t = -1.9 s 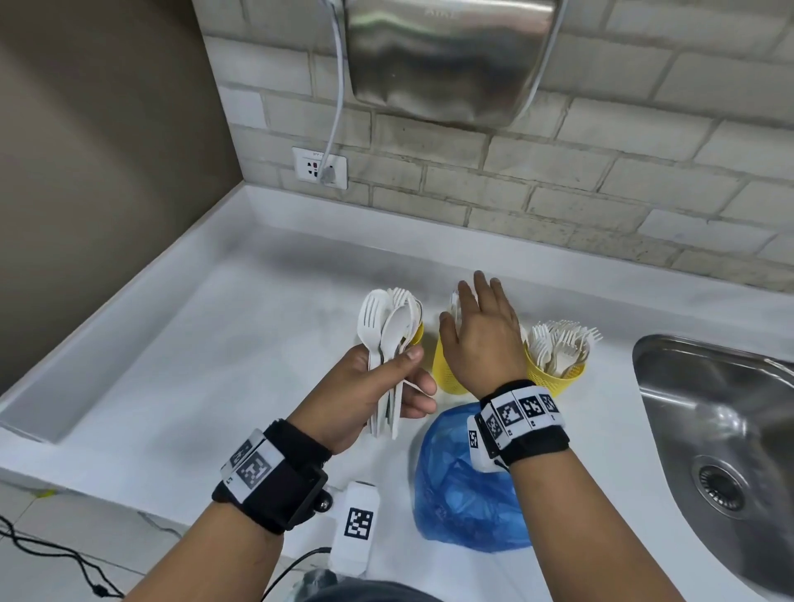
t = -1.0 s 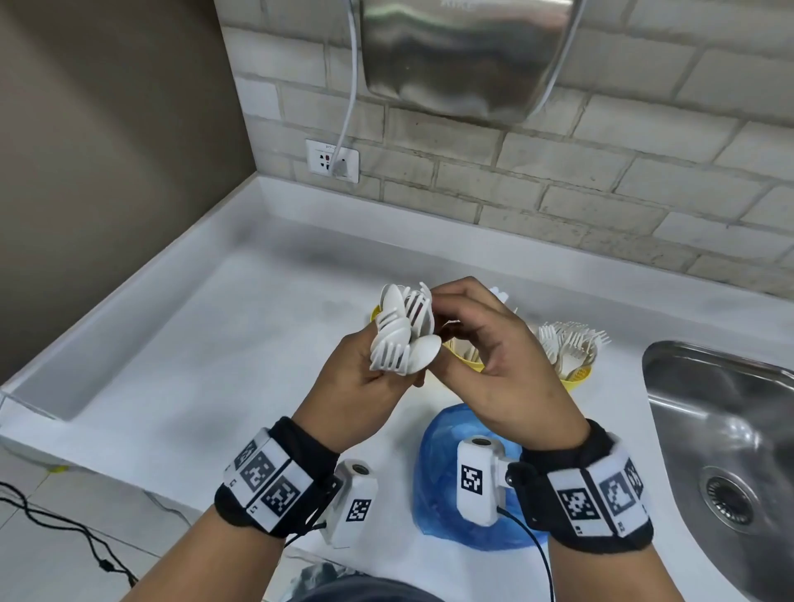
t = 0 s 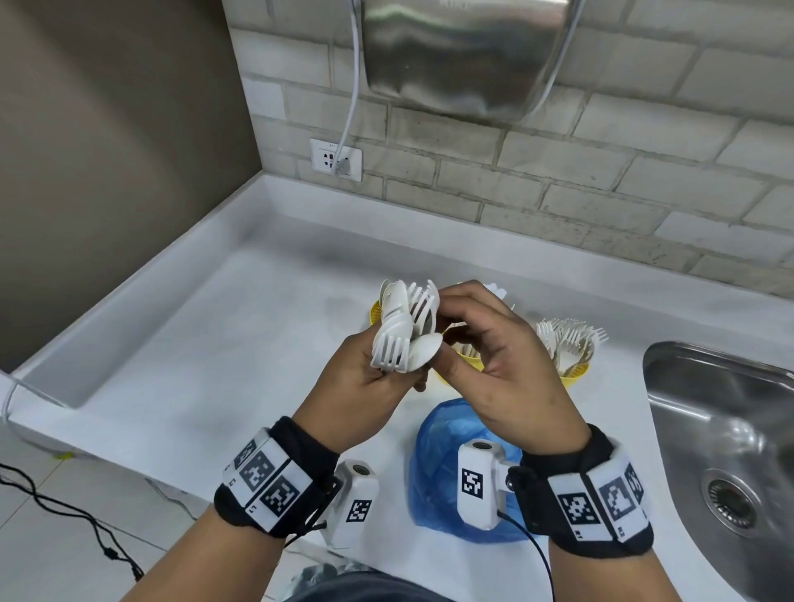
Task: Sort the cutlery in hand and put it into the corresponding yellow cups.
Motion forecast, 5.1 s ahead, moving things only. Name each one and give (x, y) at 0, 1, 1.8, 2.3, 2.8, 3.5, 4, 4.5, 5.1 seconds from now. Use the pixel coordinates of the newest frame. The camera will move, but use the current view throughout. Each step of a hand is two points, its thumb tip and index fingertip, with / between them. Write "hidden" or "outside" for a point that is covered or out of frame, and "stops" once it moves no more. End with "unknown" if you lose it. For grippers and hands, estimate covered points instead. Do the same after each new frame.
bunch of white plastic spoons: (407, 338) (387, 327) (395, 328) (393, 324) (387, 316) (383, 313) (367, 298) (373, 302) (394, 323)
bunch of white plastic forks: (396, 338) (438, 310) (452, 308) (454, 303) (513, 259) (471, 283) (470, 284) (448, 279) (533, 279)
left hand: (423, 358)/(429, 361) (420, 329)/(415, 392) (427, 337)/(426, 377) (426, 336)/(425, 370) (407, 320)/(408, 302) (403, 325)/(394, 307) (363, 324)/(356, 291) (378, 327)/(366, 291) (403, 327)/(395, 316)
right hand: (425, 340)/(417, 316) (454, 301)/(450, 295) (472, 281)/(486, 277) (466, 277)/(445, 290) (501, 256)/(479, 263) (432, 293)/(433, 294) (423, 284)/(436, 275) (433, 281)/(416, 296) (557, 253)/(520, 260)

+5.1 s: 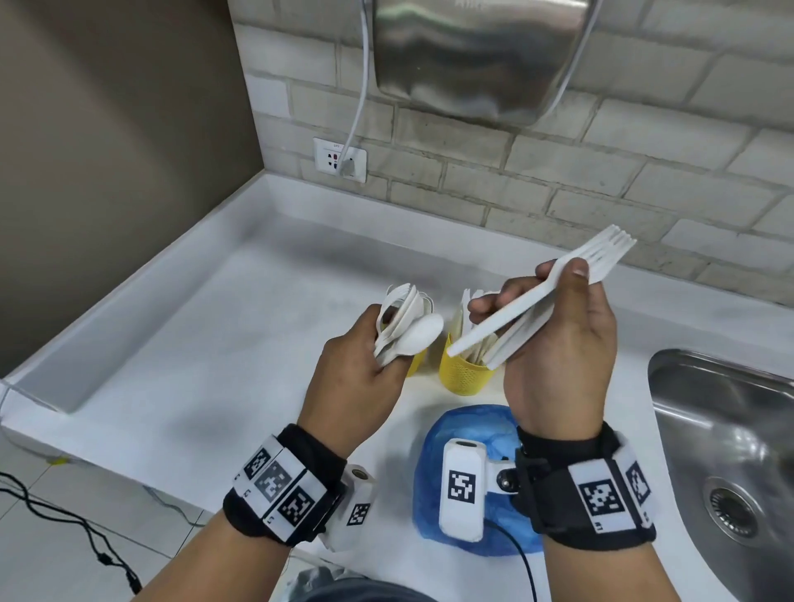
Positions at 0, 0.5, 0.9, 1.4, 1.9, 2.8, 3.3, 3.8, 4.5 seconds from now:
bunch of white plastic spoons: (404, 333) (410, 343) (406, 348) (419, 357) (429, 368) (382, 349) (393, 338) (399, 345) (402, 351)
bunch of white plastic forks: (552, 292) (581, 251) (488, 300) (560, 273) (543, 285) (482, 329) (475, 316) (470, 318) (484, 313)
left hand: (414, 336)/(406, 325) (439, 350)/(443, 351) (443, 376)/(449, 396) (444, 381)/(447, 402) (450, 391)/(452, 416) (417, 339)/(426, 360) (426, 338)/(412, 376) (439, 358)/(403, 390) (433, 349)/(428, 387)
right hand: (577, 265)/(539, 272) (546, 248)/(530, 266) (452, 319)/(435, 312) (497, 268)/(492, 270) (507, 277)/(501, 304) (439, 314)/(442, 364) (429, 318)/(434, 314) (423, 320)/(427, 303) (443, 309)/(444, 340)

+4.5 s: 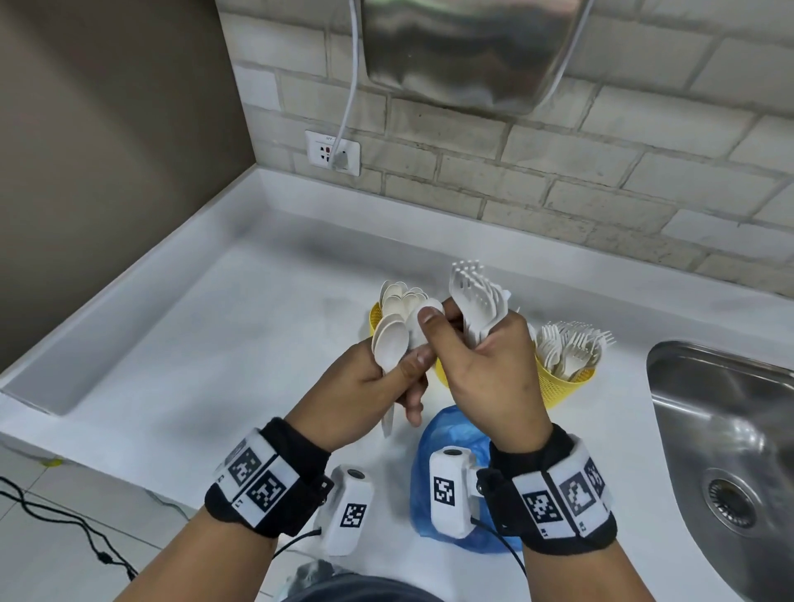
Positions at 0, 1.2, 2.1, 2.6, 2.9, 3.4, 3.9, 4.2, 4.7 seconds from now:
bunch of white plastic spoons: (395, 350) (390, 337) (400, 353) (386, 288) (409, 291) (414, 303) (415, 310) (408, 315) (408, 315)
bunch of white plastic forks: (478, 310) (451, 307) (452, 300) (530, 320) (545, 337) (547, 342) (534, 341) (538, 337) (529, 327)
left hand: (426, 348)/(422, 387) (420, 342)/(416, 364) (413, 366)/(410, 371) (395, 307)/(404, 299) (416, 293)/(412, 293) (408, 319)/(405, 268) (418, 320)/(419, 291) (440, 315)/(435, 275) (502, 372)/(500, 380)
right hand: (436, 307)/(437, 338) (415, 297)/(405, 336) (407, 306)/(408, 294) (532, 318)/(516, 324) (546, 335)/(533, 344) (541, 344)/(533, 351) (526, 342)/(518, 350) (529, 332)/(518, 344) (523, 312)/(498, 331)

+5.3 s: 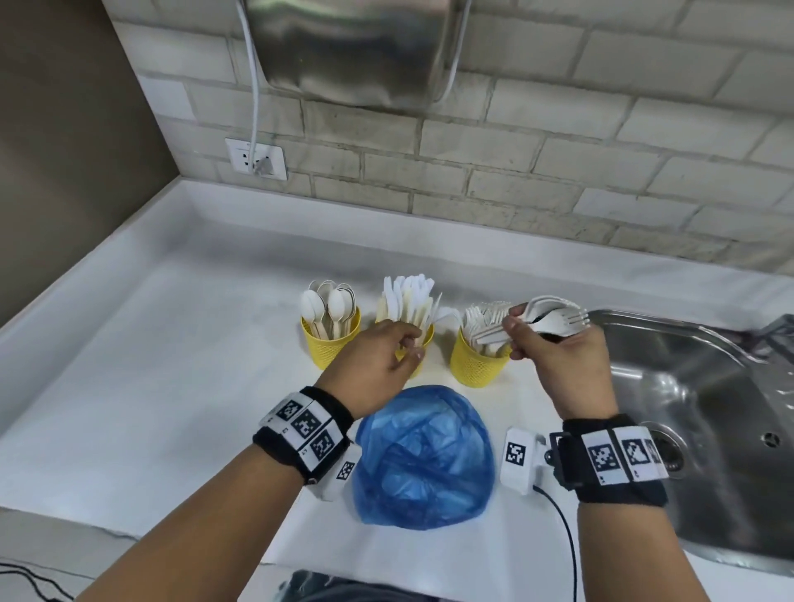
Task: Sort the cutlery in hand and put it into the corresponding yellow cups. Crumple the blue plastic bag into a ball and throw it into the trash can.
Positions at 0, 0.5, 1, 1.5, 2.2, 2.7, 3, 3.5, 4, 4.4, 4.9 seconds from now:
bunch of white plastic forks: (538, 324) (508, 328) (499, 332) stops
blue plastic bag: (423, 457) (423, 457) (423, 457) (423, 457) (423, 457) (423, 457) (415, 458) (463, 432) (495, 370) (490, 350) (505, 340)
left hand: (420, 349)/(422, 333) (410, 354)/(417, 353) (412, 355)/(420, 353) (415, 355)/(421, 351) (416, 353)/(420, 345) (397, 405)/(375, 387) (383, 420)/(367, 429) (493, 385)/(510, 385) (497, 344)/(512, 343) (476, 322)/(485, 332) (543, 343)/(533, 365)
right hand: (509, 318)/(513, 318) (493, 340)/(512, 350) (495, 359)/(511, 346) (505, 329)/(527, 297) (473, 354)/(515, 304) (476, 364)/(526, 306) (509, 381)/(537, 328) (463, 435)/(503, 335) (539, 386)/(525, 374) (521, 394)/(525, 350) (547, 359)/(517, 327)

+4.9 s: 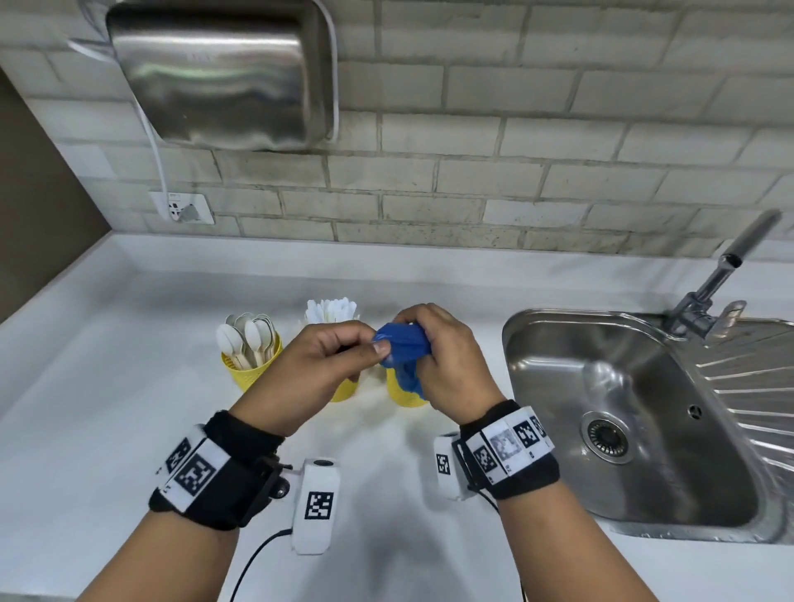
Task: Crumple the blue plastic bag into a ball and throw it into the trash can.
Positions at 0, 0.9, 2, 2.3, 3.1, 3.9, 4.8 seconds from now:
blue plastic bag: (402, 348) (381, 350) (343, 331) (359, 328) (330, 313) (337, 307) (359, 307)
left hand: (383, 342)/(385, 364) (344, 353)/(353, 364) (316, 296)/(322, 314) (335, 336)/(356, 344) (316, 278)/(329, 271) (345, 304)/(349, 302) (364, 333)/(366, 327)
right hand: (424, 358)/(398, 333) (388, 343)/(395, 355) (359, 375)/(367, 391) (383, 327)/(381, 336) (351, 376)/(352, 388) (353, 353)/(343, 356) (366, 297)/(361, 310)

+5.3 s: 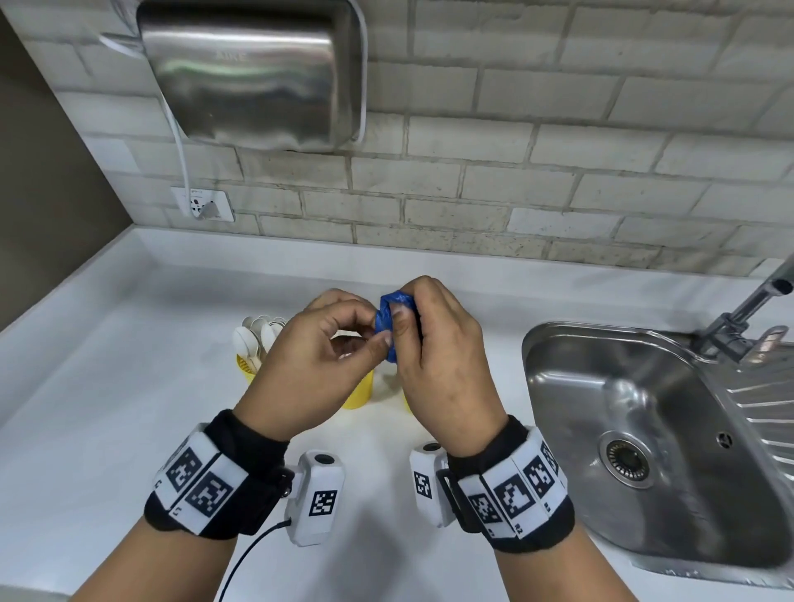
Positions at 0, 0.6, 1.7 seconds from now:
blue plastic bag: (392, 318) (394, 321) (374, 326)
left hand: (386, 334)/(387, 338) (382, 342)/(333, 308) (356, 339)/(362, 320)
right hand: (403, 305)/(396, 315) (407, 306)/(400, 316) (384, 348)/(381, 369)

